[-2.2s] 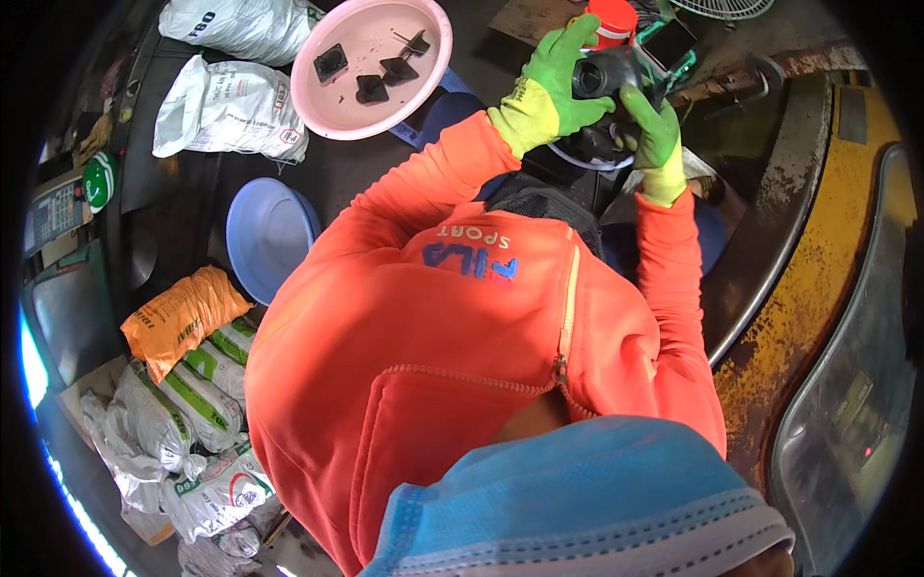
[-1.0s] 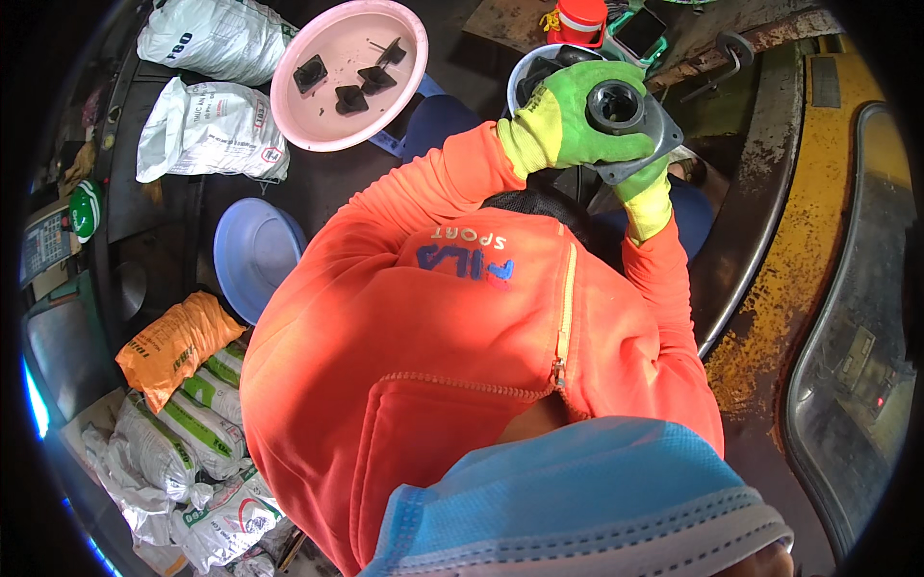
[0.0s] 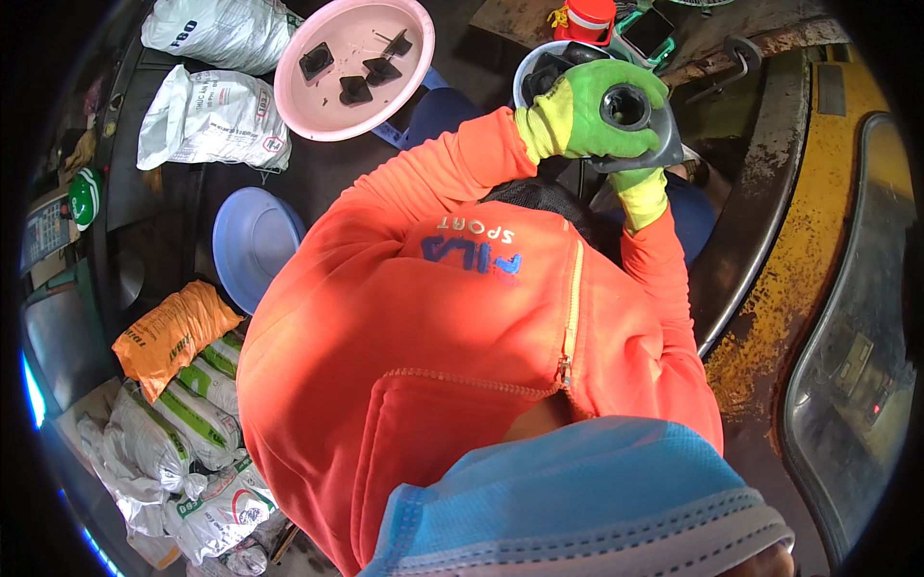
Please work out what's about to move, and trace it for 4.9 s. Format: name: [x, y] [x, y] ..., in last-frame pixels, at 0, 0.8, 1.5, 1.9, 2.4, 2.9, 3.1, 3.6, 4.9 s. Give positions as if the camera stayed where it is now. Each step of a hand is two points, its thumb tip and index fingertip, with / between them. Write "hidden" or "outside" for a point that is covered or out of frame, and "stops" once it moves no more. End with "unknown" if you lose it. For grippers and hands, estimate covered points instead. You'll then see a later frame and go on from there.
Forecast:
black square flanged plastic part: [632, 121] [644, 129] [621, 162] [650, 133] [620, 164] [644, 130] [641, 133] [617, 184] [592, 67]
left hand: [643, 145]/[652, 104] [654, 146]/[664, 108] [595, 178]/[656, 182] [655, 155]/[672, 114] [611, 187]/[650, 174] [654, 149]/[661, 108] [649, 156]/[663, 119] [602, 206]/[644, 198] [628, 104]/[649, 82]
right hand: [584, 131]/[605, 99] [588, 129]/[624, 94] [578, 156]/[589, 114] [602, 123]/[623, 97] [576, 192]/[582, 132] [610, 123]/[624, 104] [589, 135]/[610, 105] [586, 183]/[591, 137] [636, 137]/[606, 142]

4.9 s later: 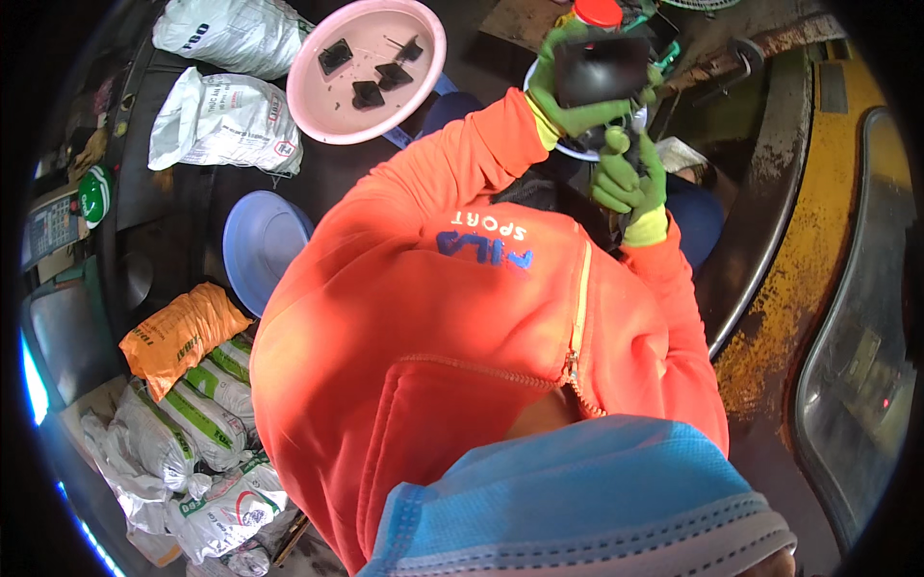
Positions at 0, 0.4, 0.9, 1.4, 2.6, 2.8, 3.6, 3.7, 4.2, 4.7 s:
black square flanged plastic part: [601, 69] [627, 88] [606, 106] [601, 109] [609, 78] [614, 83] [593, 117] [594, 107] [597, 98] [601, 80]
small green-handled trimming knife: [630, 141] [658, 131] [663, 127] [645, 124] [629, 127] [631, 132] [628, 126] [662, 105] [645, 111] [632, 116]
left hand: [636, 104]/[656, 83] [632, 84]/[633, 67] [560, 49]/[625, 69] [595, 79]/[630, 74] [609, 90]/[620, 37] [610, 106]/[623, 48] [584, 59]/[629, 89] [584, 66]/[626, 82] [592, 74]/[626, 68] [580, 125]/[595, 84]
right hand: [645, 138]/[615, 142] [663, 120]/[662, 95] [649, 117]/[666, 100] [647, 134]/[648, 113] [628, 126]/[607, 123] [641, 126]/[607, 133] [636, 125]/[621, 92] [652, 111]/[645, 84] [646, 125]/[643, 97] [627, 126]/[625, 106]

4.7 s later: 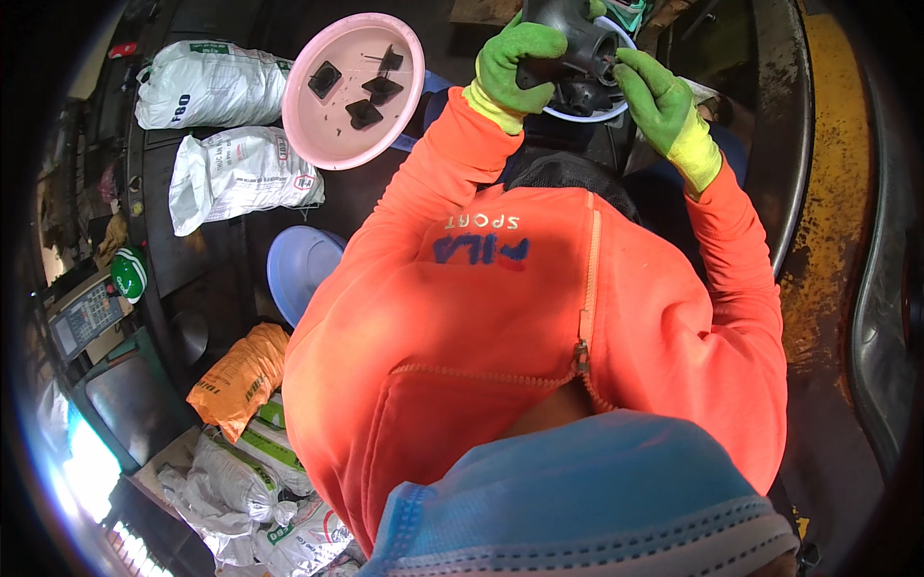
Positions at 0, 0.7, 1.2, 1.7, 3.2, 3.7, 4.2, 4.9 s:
black square flanged plastic part: [567, 39] [576, 32] [594, 41] [384, 64] hidden hidden [321, 288] [321, 288]
black square flanged plastic part: hidden hidden hidden [596, 76] [610, 76] [625, 30] [641, 74] [616, 105]
small green-handled trimming knife: [616, 66] hidden hidden [656, 117] [659, 133] [644, 120] hidden hidden
left hand: [563, 92]/[562, 45] [583, 60]/outside [593, 67]/outside [433, 66]/[411, 35] [613, 92]/[611, 67] [630, 50]/[616, 17] [669, 98]/[651, 43] [635, 132]/[657, 99]
right hand: [614, 79]/[606, 58] [604, 98]/[593, 76] [650, 81]/[623, 62] [660, 55]/[642, 58] [672, 95]/[659, 89] [644, 81]/[644, 64] [607, 85]/[621, 54] [595, 134]/[596, 70]

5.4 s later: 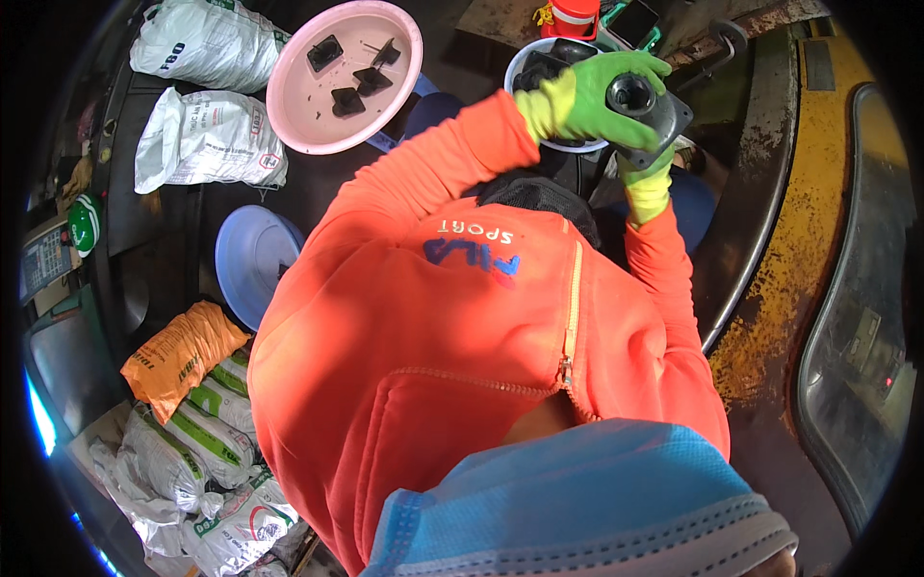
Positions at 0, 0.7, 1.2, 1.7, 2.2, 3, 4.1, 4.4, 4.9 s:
black square flanged plastic part: [642, 111] [629, 139] [597, 159] [642, 121] [627, 138] [636, 128] [628, 130] [641, 124] [627, 159]
left hand: [643, 140]/[663, 92] [630, 163]/[654, 134] [589, 168]/[645, 165] [651, 142]/[658, 99] [637, 161]/[659, 127] [648, 150]/[659, 106] [616, 142]/[663, 108] [651, 150]/[661, 105] [633, 187]/[661, 156]
right hand: [604, 115]/[622, 87] [595, 161]/[608, 119] [565, 149]/[584, 107] [604, 118]/[624, 92] [586, 170]/[600, 110] [605, 127]/[632, 93] [591, 136]/[601, 97] [607, 114]/[623, 92] [601, 177]/[604, 138]

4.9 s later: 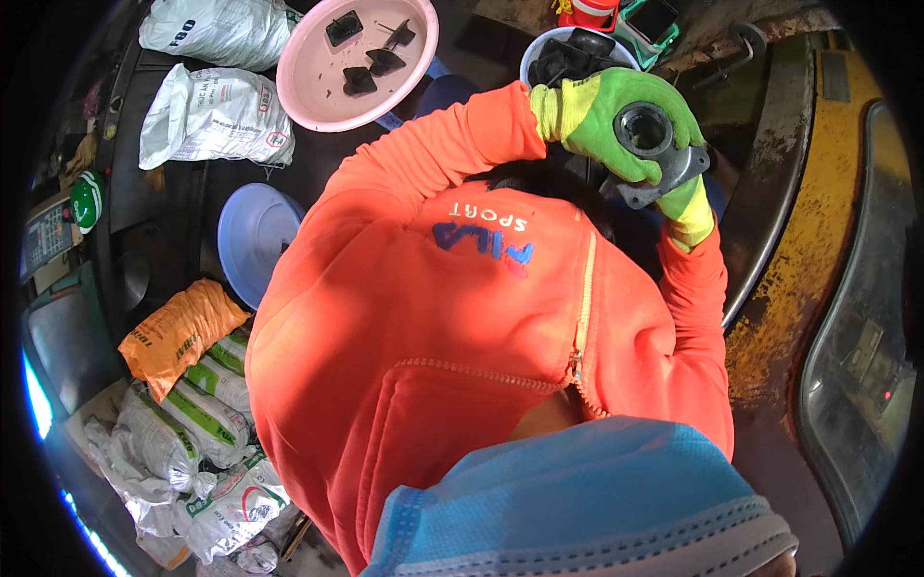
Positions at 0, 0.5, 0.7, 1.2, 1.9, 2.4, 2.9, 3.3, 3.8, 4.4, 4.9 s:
black square flanged plastic part: [650, 144] [649, 125] [591, 35] [618, 95] [608, 88] [631, 67] [647, 62] [656, 61] [619, 92] [607, 88] [606, 82]
small green-handled trimming knife: hidden hidden [661, 136] [659, 101] [636, 97] [633, 98] [636, 110] [647, 109] [642, 95] [638, 92] [632, 94]
left hand: [650, 177]/[679, 147] [651, 142]/[676, 128] [632, 67]/[640, 32] [584, 36]/[636, 57] [588, 44]/[623, 47] [609, 56]/[630, 16] [615, 73]/outside [615, 73]/outside [574, 36]/[622, 47] [589, 39]/[639, 52] [577, 38]/[627, 45]
right hand: [617, 165]/[621, 127] [635, 136]/[607, 129] [682, 105]/[645, 97] [650, 90]/[652, 75] [639, 109]/[637, 87] [630, 102]/[622, 88] [642, 102]/[610, 105] [656, 84]/[621, 84] [646, 93]/[639, 61] [642, 104]/[636, 76] [636, 111]/[630, 80]

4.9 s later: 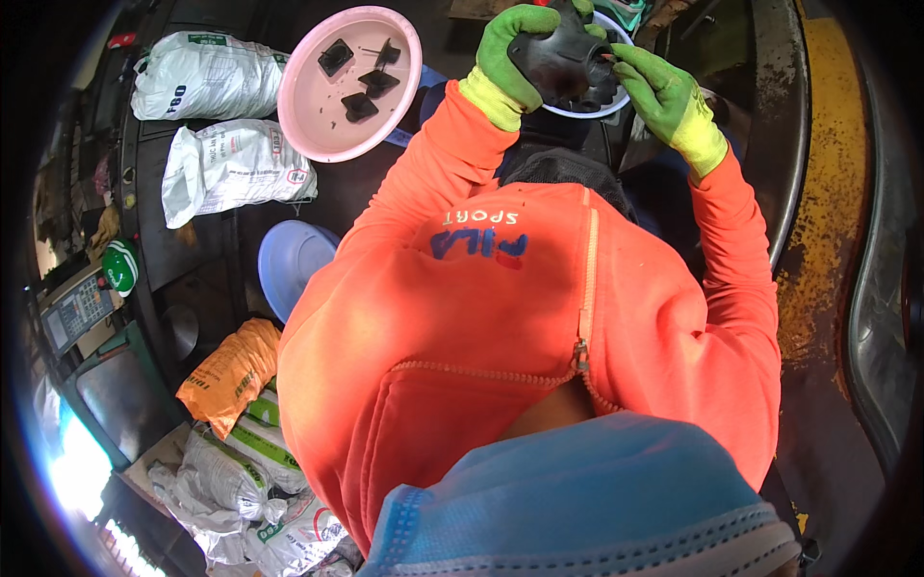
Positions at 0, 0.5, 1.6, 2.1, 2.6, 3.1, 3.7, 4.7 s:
black square flanged plastic part: [560, 55] [566, 35] [457, 18] [360, 233] [306, 284] stops
black square flanged plastic part: hidden hidden hidden hidden hidden [552, 43] [613, 53] [631, 71]
small green-handled trimming knife: [612, 59] [611, 60] [651, 76] [640, 98] [649, 113] [647, 112] [644, 118] hidden
left hand: [537, 18]/[589, 10] [540, 19]/outside [460, 15]/outside [361, 232]/[361, 227] [338, 178]/[332, 169] [563, 62]/[552, 53] [627, 88]/[612, 32] [645, 94]/[645, 49]
right hand: [621, 75]/[606, 46] [611, 70]/[604, 49] [660, 26]/[640, 27] [633, 46]/[618, 55] [645, 66]/[627, 69] [657, 82]/[644, 74] [648, 62]/[638, 57] [599, 97]/[603, 62]

